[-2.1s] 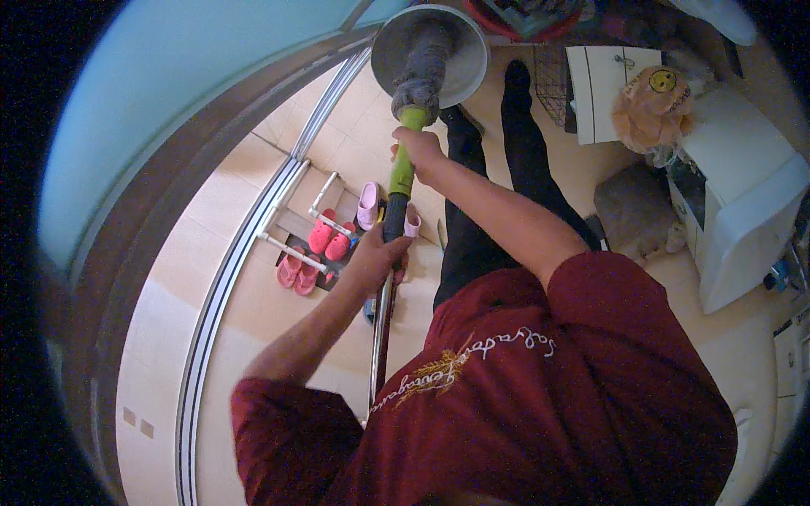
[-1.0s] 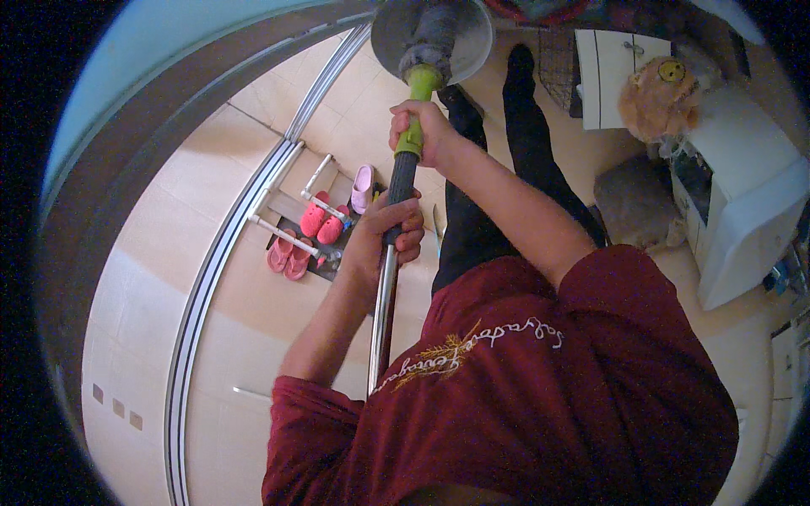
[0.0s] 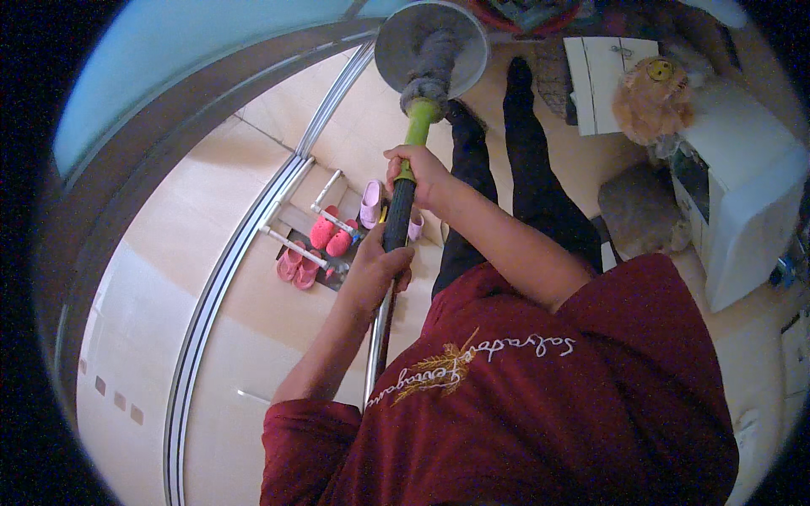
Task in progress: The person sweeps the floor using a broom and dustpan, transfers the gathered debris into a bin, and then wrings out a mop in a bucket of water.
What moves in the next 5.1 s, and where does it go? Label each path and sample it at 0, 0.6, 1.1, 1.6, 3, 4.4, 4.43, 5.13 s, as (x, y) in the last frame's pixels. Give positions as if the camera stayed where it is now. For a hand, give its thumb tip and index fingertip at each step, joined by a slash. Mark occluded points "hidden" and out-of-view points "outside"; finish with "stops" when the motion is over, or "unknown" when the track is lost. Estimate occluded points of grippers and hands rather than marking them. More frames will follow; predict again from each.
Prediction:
twist mop with green sleeve and gray head: (404, 185) (425, 173) (412, 171) (403, 177) (387, 202) (394, 212) (394, 211) (395, 205)
left hand: (412, 256)/(406, 239) (418, 276)/(423, 263) (405, 272)/(412, 260) (386, 274)/(400, 289) (385, 239)/(395, 236) (389, 322)/(398, 307) (389, 322)/(399, 307) (381, 316)/(391, 304)
right hand: (390, 146)/(400, 154) (418, 97)/(428, 102) (403, 93)/(414, 96) (395, 122)/(406, 126) (377, 161)/(389, 168) (389, 118)/(398, 123) stops

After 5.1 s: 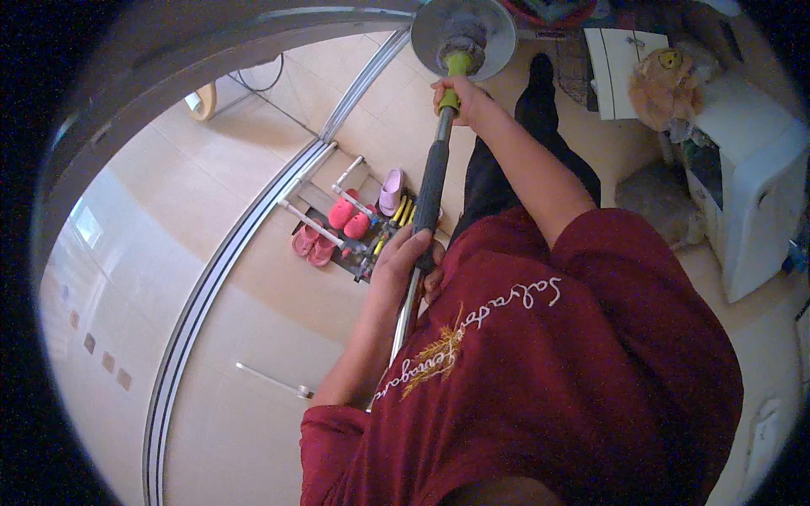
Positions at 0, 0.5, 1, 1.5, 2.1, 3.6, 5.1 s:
twist mop with green sleeve and gray head: (439, 145) (442, 141) (407, 168) (431, 162) (430, 159) (435, 158) (405, 158)
left hand: (428, 234)/(435, 229) (412, 234)/(435, 248) (412, 197)/(414, 212) (411, 172)/(434, 171) (421, 207)/(440, 209) (418, 204)/(443, 206) (411, 229)/(410, 214)
right hand: (431, 85)/(440, 89) (457, 77)/(461, 84) (393, 127)/(406, 131) (426, 121)/(437, 132) (415, 123)/(430, 128) (429, 80)/(437, 82) (393, 106)/(399, 112)

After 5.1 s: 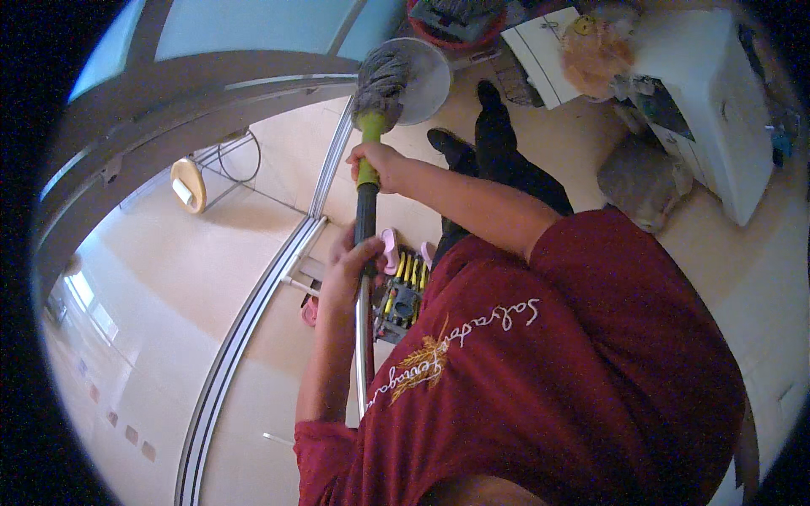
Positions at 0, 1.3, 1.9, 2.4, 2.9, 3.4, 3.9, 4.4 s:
twist mop with green sleeve and gray head: (367, 191) (352, 255) (408, 311) (600, 333) (636, 381) (622, 399) (603, 419) (567, 437)
left hand: (379, 244)/(379, 234) (364, 385)/(353, 329) (333, 410)/(340, 365) (551, 366)/(551, 344) (637, 378)/(634, 366) (634, 403)/(636, 395) (625, 418)/(625, 412) (590, 441)/(592, 439)
right hand: (350, 154)/(356, 157) (345, 150)/(351, 165) (479, 222)/(475, 228) (630, 323)/(625, 323) (638, 388)/(638, 385) (613, 400)/(615, 395) (591, 421)/(595, 418) (571, 433)/(572, 433)

